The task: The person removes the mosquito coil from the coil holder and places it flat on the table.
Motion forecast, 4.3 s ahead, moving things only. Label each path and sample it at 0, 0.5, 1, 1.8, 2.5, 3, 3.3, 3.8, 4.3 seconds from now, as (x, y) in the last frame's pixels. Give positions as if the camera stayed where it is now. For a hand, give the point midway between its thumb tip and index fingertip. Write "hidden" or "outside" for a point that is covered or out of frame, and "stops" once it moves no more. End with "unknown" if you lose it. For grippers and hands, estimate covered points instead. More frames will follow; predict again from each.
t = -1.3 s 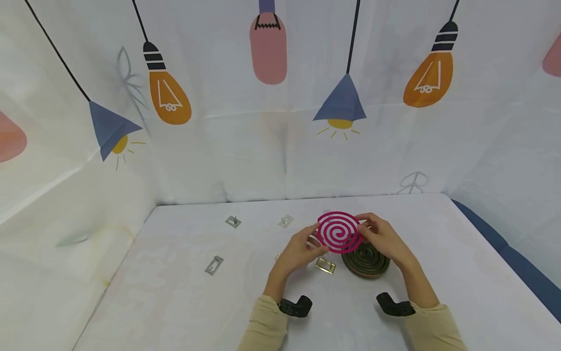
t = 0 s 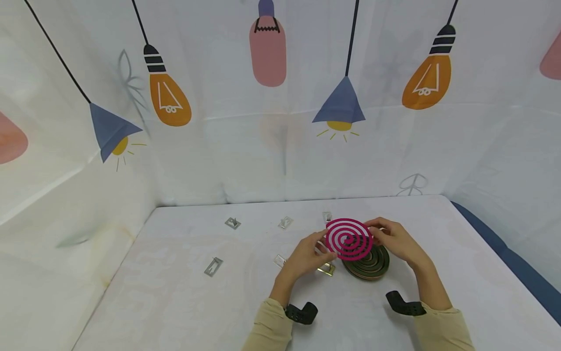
pink spiral mosquito coil: (349, 239) (351, 241) (353, 242) (358, 246) (364, 250) (365, 252) stops
left hand: (336, 245) (338, 246) (340, 248) (346, 252) (351, 256) (353, 256) (353, 257) (353, 257) (347, 254)
right hand: (370, 230) (372, 232) (374, 234) (378, 238) (383, 242) (385, 244) (386, 245) (386, 246) (389, 240)

